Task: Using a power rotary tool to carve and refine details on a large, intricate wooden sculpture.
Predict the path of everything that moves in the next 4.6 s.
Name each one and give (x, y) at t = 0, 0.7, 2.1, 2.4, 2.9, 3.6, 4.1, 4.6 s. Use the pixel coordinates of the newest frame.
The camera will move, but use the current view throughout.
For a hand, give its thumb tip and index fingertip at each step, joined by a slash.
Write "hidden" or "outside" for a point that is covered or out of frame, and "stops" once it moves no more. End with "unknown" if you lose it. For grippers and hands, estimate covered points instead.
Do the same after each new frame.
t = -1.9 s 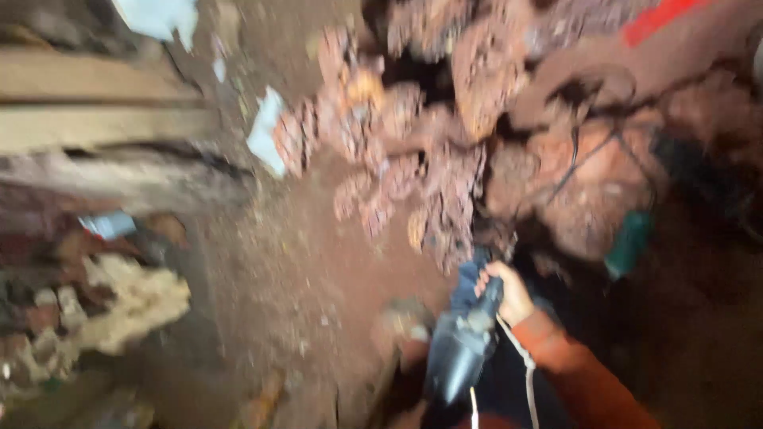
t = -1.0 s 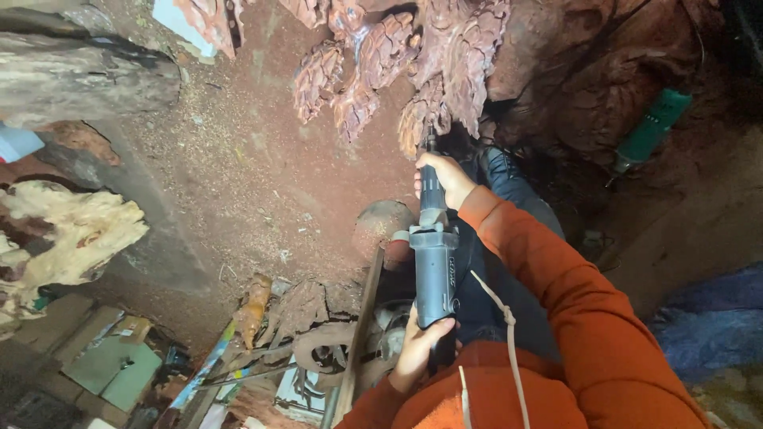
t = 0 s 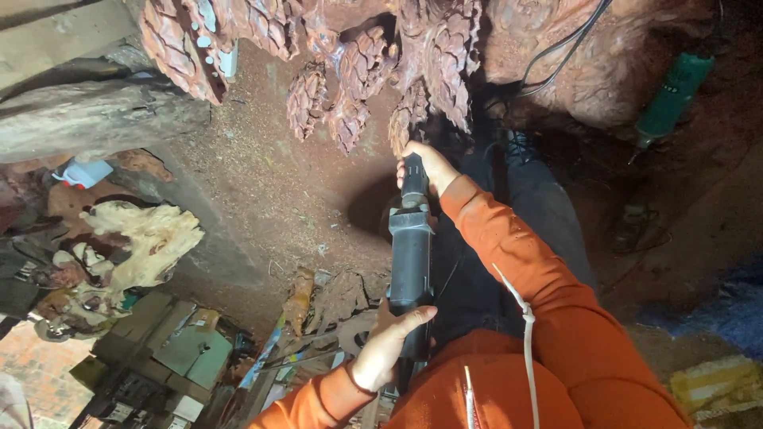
dark gray rotary grinder: (411, 244) (403, 239) (412, 219) (412, 216) (412, 214) (434, 213) (418, 220) (417, 238)
left hand: (427, 312)/(413, 302) (421, 301)/(413, 290) (433, 268)/(434, 268) (434, 265)/(430, 263) (433, 262)/(432, 262) (459, 261)/(464, 261) (440, 269)/(440, 274) (437, 299)/(436, 288)
right hand: (407, 150)/(403, 157) (403, 141)/(398, 148) (404, 128)/(402, 137) (404, 125)/(402, 132) (409, 131)/(404, 138) (415, 132)/(412, 139) (408, 136)/(408, 140) (408, 149)/(407, 157)

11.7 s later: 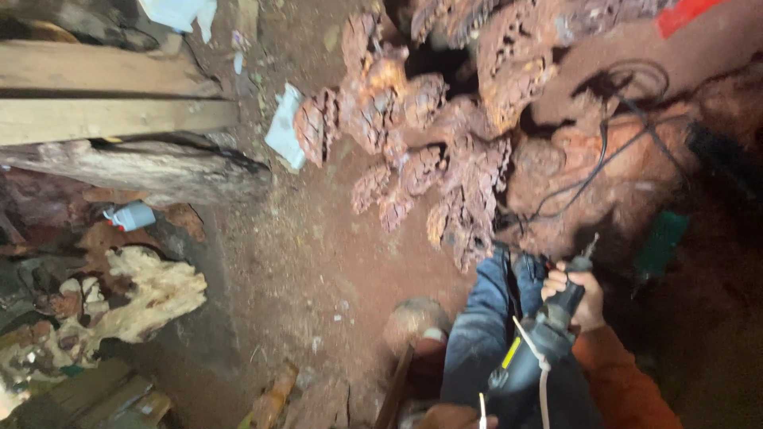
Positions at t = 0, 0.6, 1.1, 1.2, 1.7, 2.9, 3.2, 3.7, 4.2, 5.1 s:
dark gray rotary grinder: (536, 346) (522, 357) (483, 321) (463, 320) (448, 315) (442, 302) (437, 294) (443, 296) (446, 286) (457, 281)
left hand: (487, 421)/(484, 425) outside/(473, 428) (458, 400)/(447, 336) (466, 394)/(448, 340) (457, 370)/(448, 333) (466, 335)/(435, 304) (457, 318)/(455, 329) (470, 317)/(472, 328) (473, 311)/(460, 327) (478, 297)/(483, 309)
right hand: (571, 277)/(565, 265) (552, 297)/(549, 288) (498, 262)/(493, 252) (466, 258)/(464, 251) (447, 246)/(446, 243) (455, 229)/(452, 234) (449, 224)/(448, 228) (448, 220)/(444, 225) (447, 208)/(445, 214) (461, 209)/(455, 211)

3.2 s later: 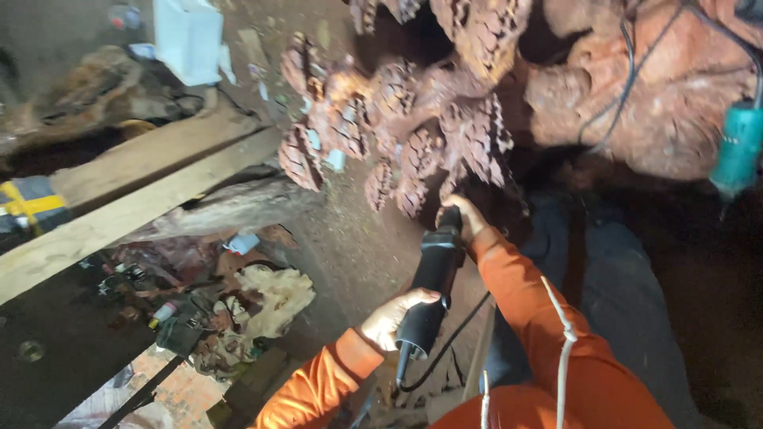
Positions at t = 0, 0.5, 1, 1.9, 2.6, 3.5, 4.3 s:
dark gray rotary grinder: (434, 274) (444, 274) (439, 265) (453, 257) (458, 265) (472, 302) (485, 282)
left hand: (433, 297)/(439, 307) (446, 293)/(457, 302) (448, 287)/(446, 303) (450, 274)/(459, 283) (455, 291)/(466, 295) (481, 364)/(467, 321) (503, 337)/(489, 301)
right hand: (447, 201)/(445, 206) (449, 197)/(446, 203) (436, 188)/(439, 193) (457, 182)/(452, 186) (458, 190)/(456, 198) (456, 227)/(460, 218) (463, 213)/(466, 212)

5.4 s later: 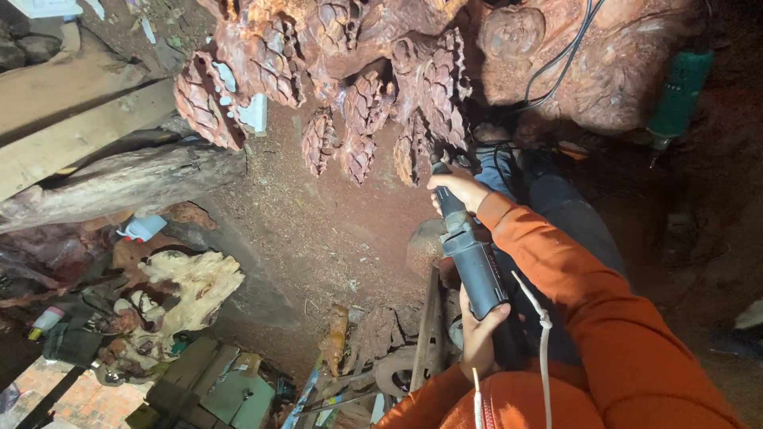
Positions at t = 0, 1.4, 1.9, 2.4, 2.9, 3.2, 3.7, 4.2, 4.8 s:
dark gray rotary grinder: (467, 253) (452, 254) (426, 251) (432, 247) (436, 244) (436, 244) (443, 241) (459, 259) (469, 252)
left hand: (505, 311)/(476, 273) (478, 311)/(460, 271) (450, 298)/(434, 258) (472, 283)/(444, 256) (479, 283)/(444, 257) (482, 278)/(453, 257) (470, 277)/(473, 282) (486, 323)/(461, 276) (499, 309)/(478, 273)
right hand: (431, 185)/(434, 181) (423, 173)/(422, 179) (423, 159)/(418, 165) (432, 153)/(430, 163) (425, 149)/(423, 162) (428, 152)/(425, 163) (425, 153)/(423, 165) (435, 176)/(435, 176) (432, 176)/(431, 165)

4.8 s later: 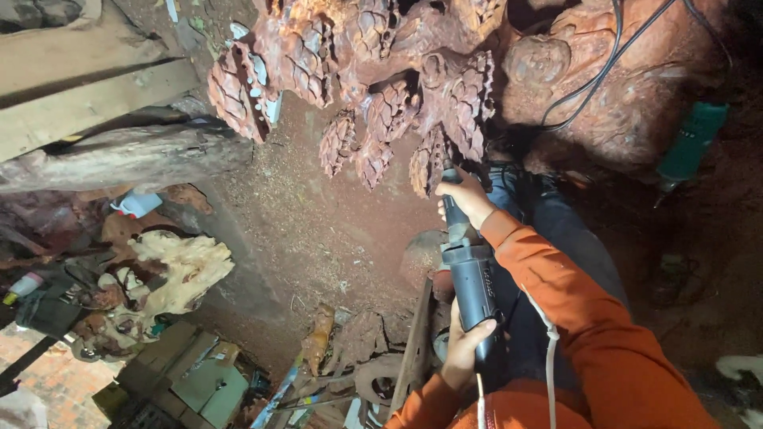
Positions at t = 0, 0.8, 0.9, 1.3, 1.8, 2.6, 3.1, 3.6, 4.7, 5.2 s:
dark gray rotary grinder: (467, 269) (472, 265) (473, 264) (475, 262) (477, 256) (475, 262) stops
left hand: (490, 329)/(474, 291) (499, 330)/(480, 293) (499, 328)/(483, 291) (502, 324)/(485, 288) (501, 319)/(491, 285) (497, 323)/(489, 293) stops
right hand: (440, 191)/(440, 180) (445, 192)/(443, 182) (445, 191)/(448, 183) (446, 188)/(447, 180) (447, 186)/(448, 176) (442, 189)/(446, 163) stops

